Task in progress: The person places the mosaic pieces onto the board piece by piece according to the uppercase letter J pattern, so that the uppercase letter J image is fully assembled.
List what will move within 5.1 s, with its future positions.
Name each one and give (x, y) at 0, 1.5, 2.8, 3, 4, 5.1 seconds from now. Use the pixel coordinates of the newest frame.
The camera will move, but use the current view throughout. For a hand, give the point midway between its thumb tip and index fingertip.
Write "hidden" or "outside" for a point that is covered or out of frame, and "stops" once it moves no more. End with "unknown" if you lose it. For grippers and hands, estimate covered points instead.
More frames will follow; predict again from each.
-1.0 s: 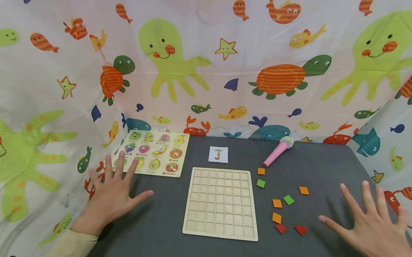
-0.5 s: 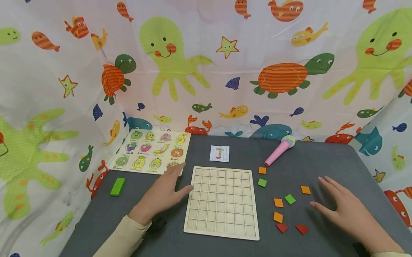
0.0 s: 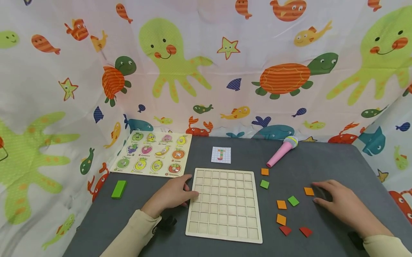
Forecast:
orange square mosaic tile: (309, 191) (278, 179) (216, 181) stops
right hand: (312, 192) (279, 181) (218, 180) (218, 180) (218, 181) (266, 173)

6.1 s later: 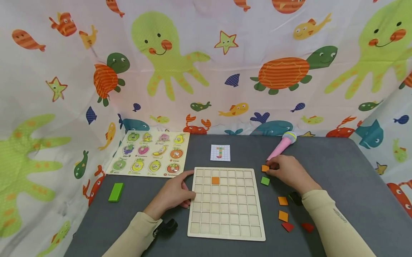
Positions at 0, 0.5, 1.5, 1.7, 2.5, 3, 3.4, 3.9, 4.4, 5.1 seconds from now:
orange square mosaic tile: (265, 168) (249, 174) (232, 181) stops
right hand: (267, 169) (250, 175) (235, 180) (235, 180) (235, 181) (236, 179) (260, 180) (294, 197) stops

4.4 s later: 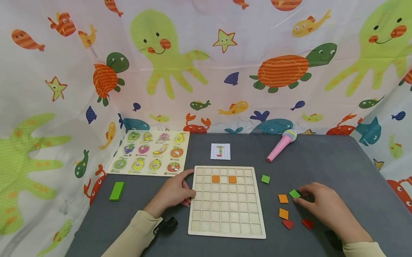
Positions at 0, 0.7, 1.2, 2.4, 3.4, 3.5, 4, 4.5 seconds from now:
green square mosaic tile: (295, 194) (295, 193) (268, 180) (224, 178) stops
right hand: (295, 196) (296, 195) (270, 182) (227, 178) stops

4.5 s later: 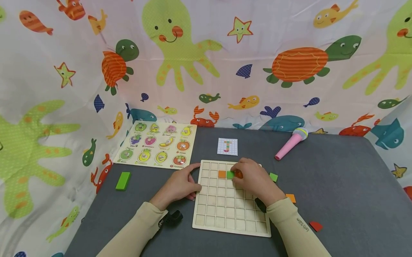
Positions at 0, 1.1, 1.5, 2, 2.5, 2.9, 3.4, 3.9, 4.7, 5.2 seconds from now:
orange square mosaic tile: (291, 198) (291, 198) (291, 198) (290, 197) (270, 187) (247, 183) (232, 181) stops
right hand: (234, 175) (284, 188) (291, 198) (289, 198) (270, 187) (248, 182) (233, 181) stops

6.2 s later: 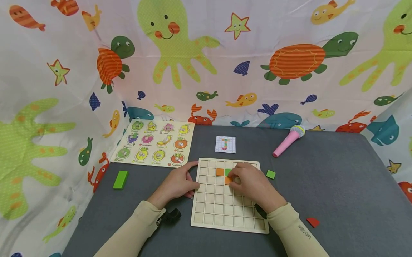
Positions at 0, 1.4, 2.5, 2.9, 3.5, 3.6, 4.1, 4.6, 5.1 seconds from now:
green square mosaic tile: (271, 174) (271, 174) (271, 174) (269, 174) (249, 181) (244, 182) (231, 187) stops
right hand: (231, 181) (271, 172) (272, 175) (269, 175) (251, 181) (247, 182) (234, 188) stops

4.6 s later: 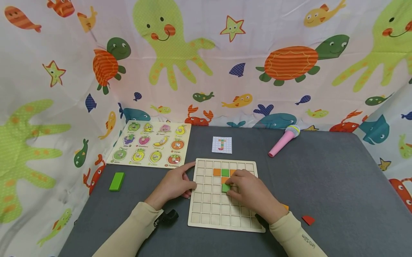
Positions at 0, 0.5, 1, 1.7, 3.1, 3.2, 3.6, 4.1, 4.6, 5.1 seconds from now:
orange square mosaic tile: (286, 207) (286, 207) (286, 207) hidden (284, 206) (284, 206) (286, 206) (278, 200) (238, 192) (228, 195)
right hand: (229, 189) (229, 189) (229, 189) (235, 185) (281, 207) (281, 207) (287, 208) (278, 203) (243, 192) (232, 196)

